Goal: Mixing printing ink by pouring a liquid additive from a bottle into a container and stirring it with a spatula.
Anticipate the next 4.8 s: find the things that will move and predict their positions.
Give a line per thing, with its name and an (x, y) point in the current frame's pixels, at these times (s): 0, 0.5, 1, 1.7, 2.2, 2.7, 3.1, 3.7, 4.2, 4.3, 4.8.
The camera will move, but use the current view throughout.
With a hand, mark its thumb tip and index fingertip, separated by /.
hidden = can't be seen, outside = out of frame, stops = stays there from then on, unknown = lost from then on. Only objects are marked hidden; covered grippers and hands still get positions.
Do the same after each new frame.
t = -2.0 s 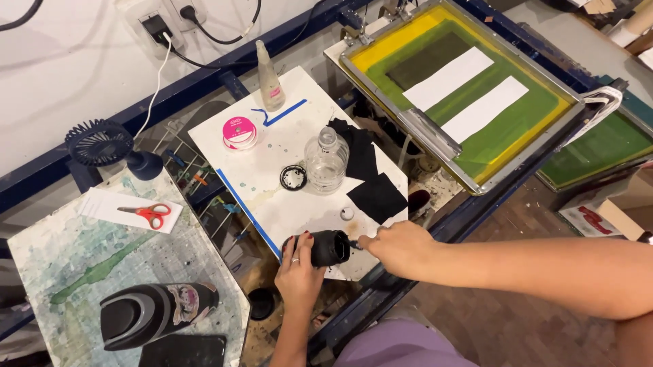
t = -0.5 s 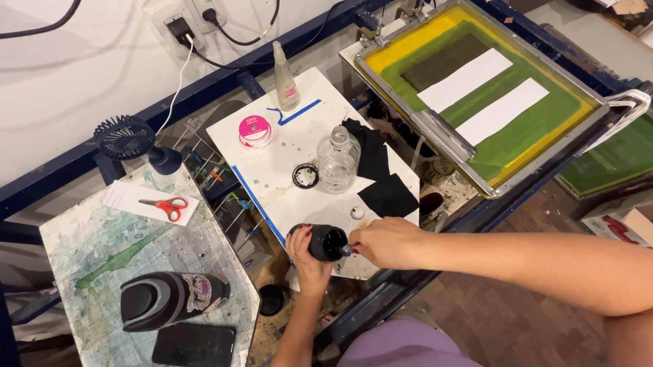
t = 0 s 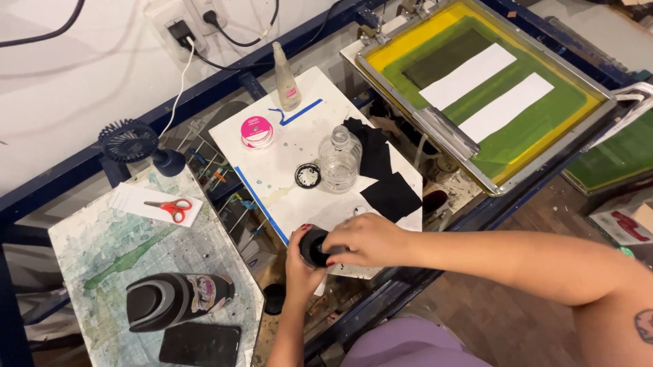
metal spatula with gray handle: (331, 250) (335, 260) (331, 261) (338, 253) (337, 255) (342, 261) (342, 249) (336, 251) (341, 265) (337, 254) (340, 263)
left hand: (332, 257)/(309, 230) (329, 261)/(316, 228) (333, 262)/(320, 228) (336, 263)/(322, 229) stops
right hand: (329, 261)/(327, 250) (331, 267)/(336, 257) (327, 269)/(331, 263) (339, 257)/(340, 253) (337, 261)/(337, 254) (343, 268)/(342, 259) (340, 252)/(339, 249) (335, 254)/(333, 254) (337, 269)/(338, 267) (337, 259)/(336, 256) (336, 268)/(338, 265)

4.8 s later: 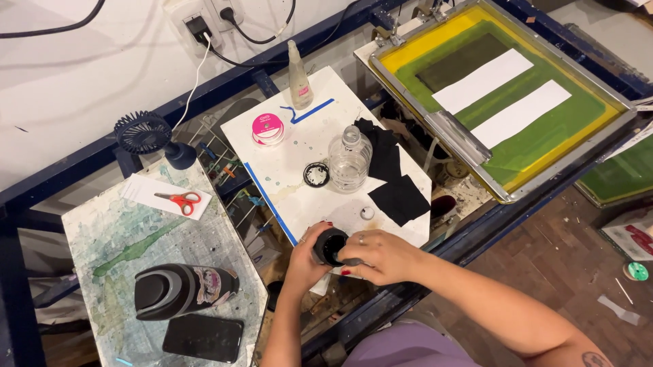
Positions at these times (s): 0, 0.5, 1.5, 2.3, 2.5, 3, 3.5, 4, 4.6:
black ink jar: (331, 247) (332, 249) (335, 246) (330, 249) (334, 248) (346, 247) (340, 255) (338, 249) (335, 254)
metal spatula with gray handle: (346, 261) (351, 258) (342, 251) (345, 263) (349, 261) (357, 262) (355, 264) (363, 256) (349, 263)
right hand: (342, 266)/(344, 262) (350, 263)/(352, 258) (344, 269)/(347, 264) (345, 271)/(350, 268) (356, 274)/(357, 270) (358, 264)/(360, 265) (358, 273)/(359, 263) (371, 271)/(370, 258) (348, 272)/(349, 261)

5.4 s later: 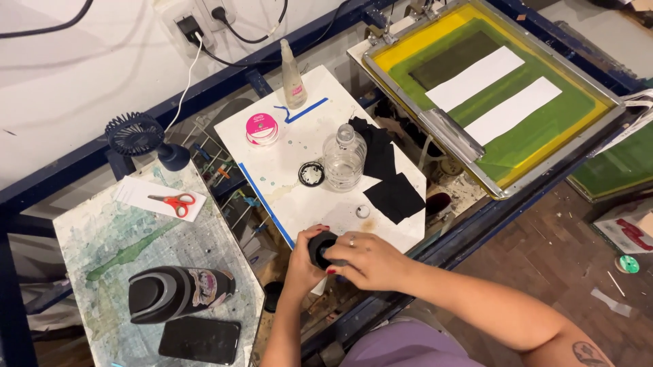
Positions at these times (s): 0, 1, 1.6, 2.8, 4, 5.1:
black ink jar: (323, 249) (326, 252) (329, 252) (343, 248) (331, 238) (335, 237)
metal spatula with gray handle: (335, 261) (338, 259) (347, 264) (380, 238) (377, 227) (394, 227)
left hand: (347, 266)/(323, 235) (342, 264)/(324, 236) (343, 264)/(326, 237) (347, 260)/(332, 232) (343, 255)/(324, 225) (345, 254)/(329, 221)
right hand: (329, 264)/(330, 260) (341, 272)/(341, 265) (347, 272)/(343, 264) (401, 226)/(399, 233) (422, 226)/(410, 230) (442, 227)/(424, 220)

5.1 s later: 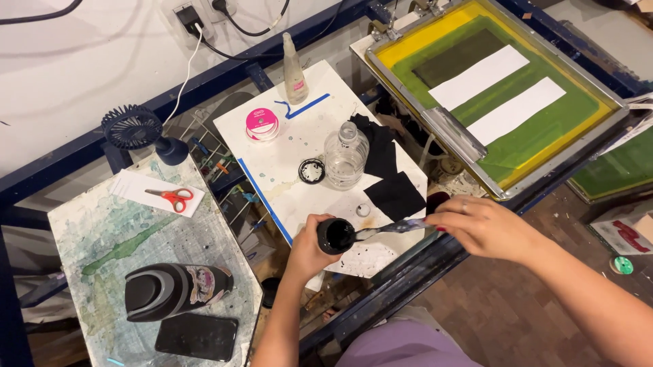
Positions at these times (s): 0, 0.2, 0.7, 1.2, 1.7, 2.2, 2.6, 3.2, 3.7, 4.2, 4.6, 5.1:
black ink jar: (336, 236) (338, 236) (335, 236) (336, 234) (350, 231) (354, 234) (351, 235) (351, 238) (336, 248) (331, 250) stops
metal spatula with gray handle: (396, 226) (393, 227) (397, 221) (405, 220) (398, 213) (407, 237) (391, 239) (382, 247) (354, 249) (356, 253) (345, 255) (345, 253)
left hand: (345, 252)/(330, 219) (345, 251)/(329, 222) (345, 249)/(328, 221) (344, 251)/(328, 220) (348, 249)/(339, 221) (351, 246)/(338, 221) (351, 249)/(335, 223) (352, 257)/(335, 227) (343, 268)/(331, 234) (338, 267)/(327, 234) stops
right hand: (444, 227)/(426, 221) (416, 222)/(410, 223) (438, 204)/(425, 204) (454, 226)/(437, 208) (466, 207)/(427, 210) (462, 258)/(437, 243) (431, 252)/(411, 242) (427, 256)/(396, 244) (362, 264)/(352, 254) (351, 257)/(352, 254) (355, 273)/(352, 276) (350, 272)/(347, 271)

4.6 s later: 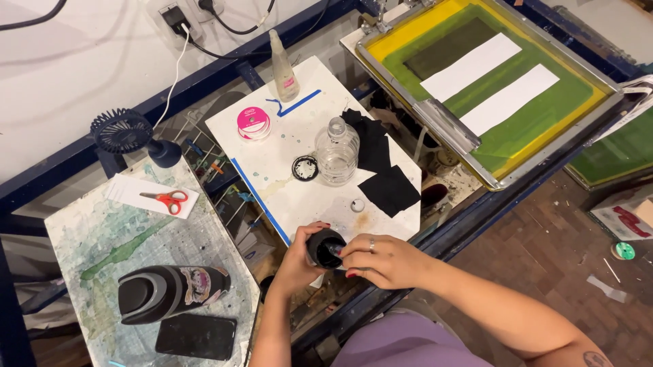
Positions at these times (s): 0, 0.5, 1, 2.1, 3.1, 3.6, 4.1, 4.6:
metal spatula with gray handle: (338, 251) (338, 248) (343, 270) (348, 259) (345, 271) (335, 253) (340, 262) (338, 262)
right hand: (348, 268)/(345, 271) (344, 267)/(341, 266) (337, 274)/(339, 275) (351, 271)/(346, 268) (343, 277)/(346, 275) (336, 269)/(340, 267) (332, 271)/(332, 266) (336, 267)/(333, 263)

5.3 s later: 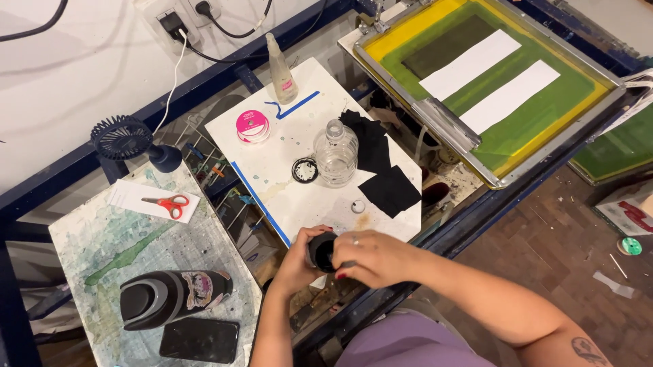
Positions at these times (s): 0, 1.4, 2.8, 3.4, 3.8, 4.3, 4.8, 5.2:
black ink jar: (322, 252) (322, 240) (326, 243) (326, 244) (325, 242) (329, 244) (334, 250) (342, 250)
metal spatula with gray handle: (343, 264) (311, 227) (311, 227) (311, 227) (311, 227) (311, 227) (349, 253) (356, 259)
clear plastic bottle: (335, 155) (364, 194) (393, 219) (394, 220) (377, 170) (337, 154) stops
left hand: (334, 271)/(324, 236) (331, 254)/(308, 226) (332, 258)/(310, 229) (332, 257)/(311, 229) (332, 257)/(309, 227) (337, 259)/(314, 225) (341, 272)/(330, 228) (342, 267)/(335, 228)
right hand: (340, 272)/(337, 269) (375, 221)/(365, 168) (403, 250)/(360, 206) (397, 252)/(362, 203) (372, 197)/(376, 138) (332, 180)/(365, 117) (349, 262)/(344, 256) (355, 273)/(351, 269)

